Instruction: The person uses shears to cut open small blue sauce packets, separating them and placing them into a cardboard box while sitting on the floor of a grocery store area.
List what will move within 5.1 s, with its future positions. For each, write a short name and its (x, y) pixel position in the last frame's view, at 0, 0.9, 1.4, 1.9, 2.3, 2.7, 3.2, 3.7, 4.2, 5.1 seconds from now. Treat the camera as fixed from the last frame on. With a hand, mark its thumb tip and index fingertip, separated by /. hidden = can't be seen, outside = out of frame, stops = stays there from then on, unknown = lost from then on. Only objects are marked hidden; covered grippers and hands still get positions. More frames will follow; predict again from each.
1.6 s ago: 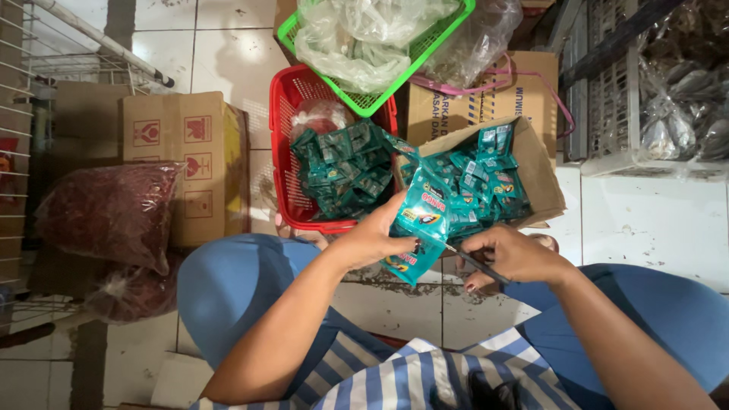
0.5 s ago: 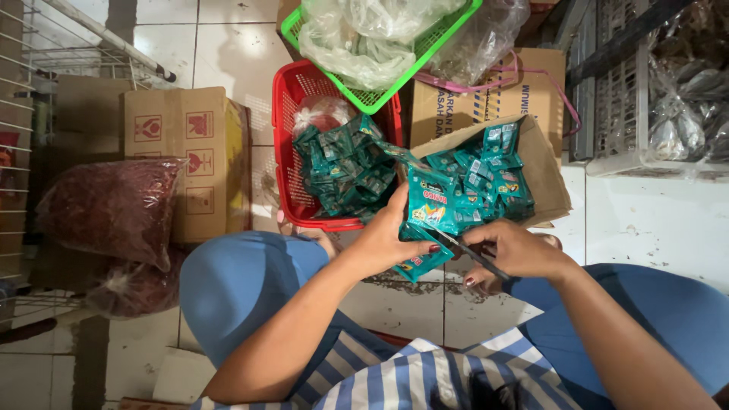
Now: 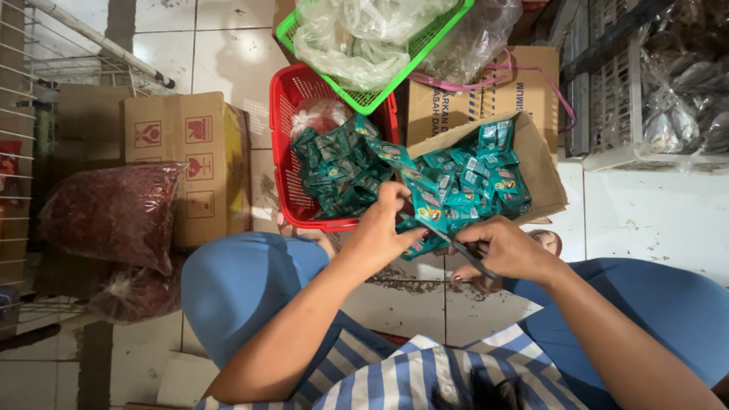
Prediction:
black-handled scissors: (461, 249) (457, 250) (472, 219) (495, 205) (488, 192) (508, 183) (491, 250) (476, 257) stops
strip of teal sauce packets: (423, 203) (408, 194) (414, 182) (401, 175) (446, 212) (446, 193) (416, 200) (423, 205) (422, 209) (432, 220)
left hand: (424, 232)/(407, 188) (431, 250)/(436, 224) (425, 214)/(425, 195) (412, 204)/(410, 187) (466, 287)/(473, 255) (434, 227)/(423, 196) (403, 212)/(400, 171) (408, 220)/(410, 181) (410, 225)/(414, 180) (430, 247)/(428, 189)
right hand: (456, 281)/(456, 256) (457, 283)/(468, 254) (451, 221)/(463, 201) (480, 209)/(492, 189) (472, 208)/(468, 196) (473, 208)/(484, 179) (489, 286)/(480, 258) (474, 290)/(462, 264) (474, 285)/(472, 265) (468, 279)/(468, 263)

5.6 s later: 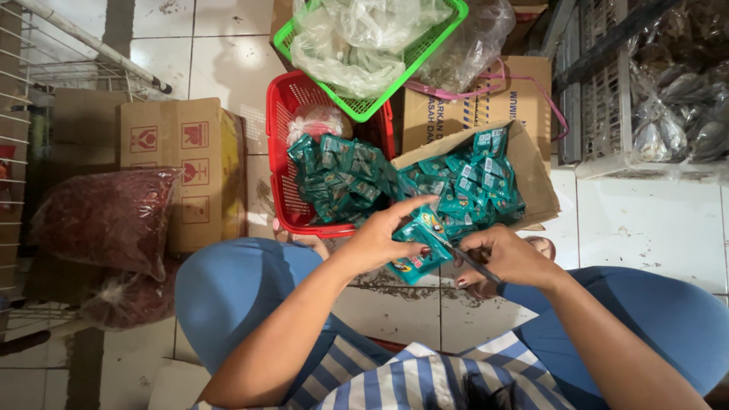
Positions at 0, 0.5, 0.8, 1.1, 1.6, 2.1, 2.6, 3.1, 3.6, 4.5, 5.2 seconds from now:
black-handled scissors: (469, 261) (466, 260) (468, 258) (484, 213) (497, 207) (507, 194) (501, 214) (495, 230) (503, 242) (497, 258) (489, 260)
strip of teal sauce packets: (424, 232) (422, 233) (425, 233) (435, 218) (445, 222) (438, 217) (426, 203) (446, 192) (433, 198) (444, 215) (451, 223)
left hand: (423, 253)/(434, 200) (432, 253)/(435, 223) (432, 254)/(438, 223) (440, 229)/(433, 202) (471, 304)/(477, 269) (451, 265)/(428, 232) (422, 243)/(407, 208) (439, 194)/(430, 148) (424, 212)/(416, 161) (434, 244)/(442, 178) (444, 255)/(453, 187)
right hand: (461, 285)/(462, 268) (455, 284)/(468, 269) (458, 282)/(470, 266) (459, 237)/(466, 218) (492, 207)/(472, 212) (481, 222)/(487, 193) (457, 240)/(468, 214) (471, 248)/(490, 225) (502, 280)/(487, 241) (490, 288)/(483, 261) (480, 287)/(483, 268)

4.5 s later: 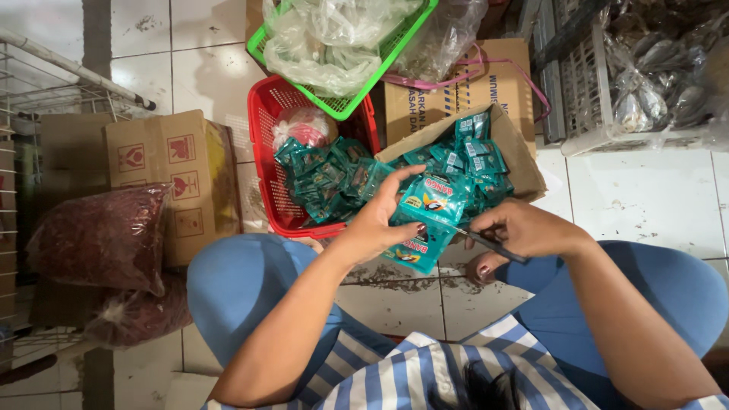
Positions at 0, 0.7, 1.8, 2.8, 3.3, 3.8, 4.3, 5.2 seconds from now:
black-handled scissors: (487, 243) (480, 246) (471, 244) (493, 175) (500, 187) (493, 243) (495, 248) (492, 249)
strip of teal sauce packets: (429, 205) (438, 212) (441, 208) (434, 193) (430, 194) (424, 214) (425, 220) (427, 224)
left hand: (422, 234)/(424, 169) (433, 245)/(436, 176) (438, 250)/(439, 178) (455, 255)/(462, 223) (427, 220)/(416, 181) (407, 236)/(410, 191) (410, 240)/(418, 196) (415, 248)/(424, 200)
right hand: (483, 273)/(475, 248) (474, 273)/(476, 254) (464, 272)/(462, 254) (473, 193)/(473, 175) (468, 218)/(469, 189) (500, 288)/(484, 250) (498, 293)/(482, 256) (488, 283)/(480, 265)

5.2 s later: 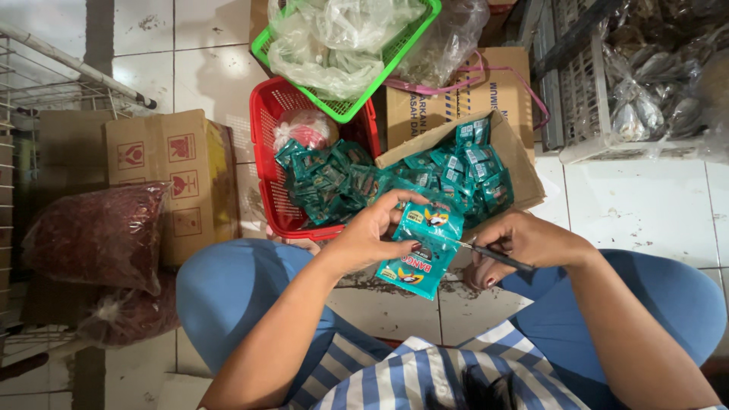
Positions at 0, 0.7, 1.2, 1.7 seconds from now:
black-handled scissors: (492, 254) (480, 257) (472, 252) (463, 229)
strip of teal sauce packets: (428, 228) (437, 230) (439, 222) (405, 199)
left hand: (415, 251)/(425, 203) (425, 260)/(437, 209) (426, 262)/(438, 209) (423, 236)/(418, 191)
right hand: (487, 287)/(480, 269) (472, 285)/(460, 268) (470, 285)/(458, 263) (455, 255)/(454, 241)

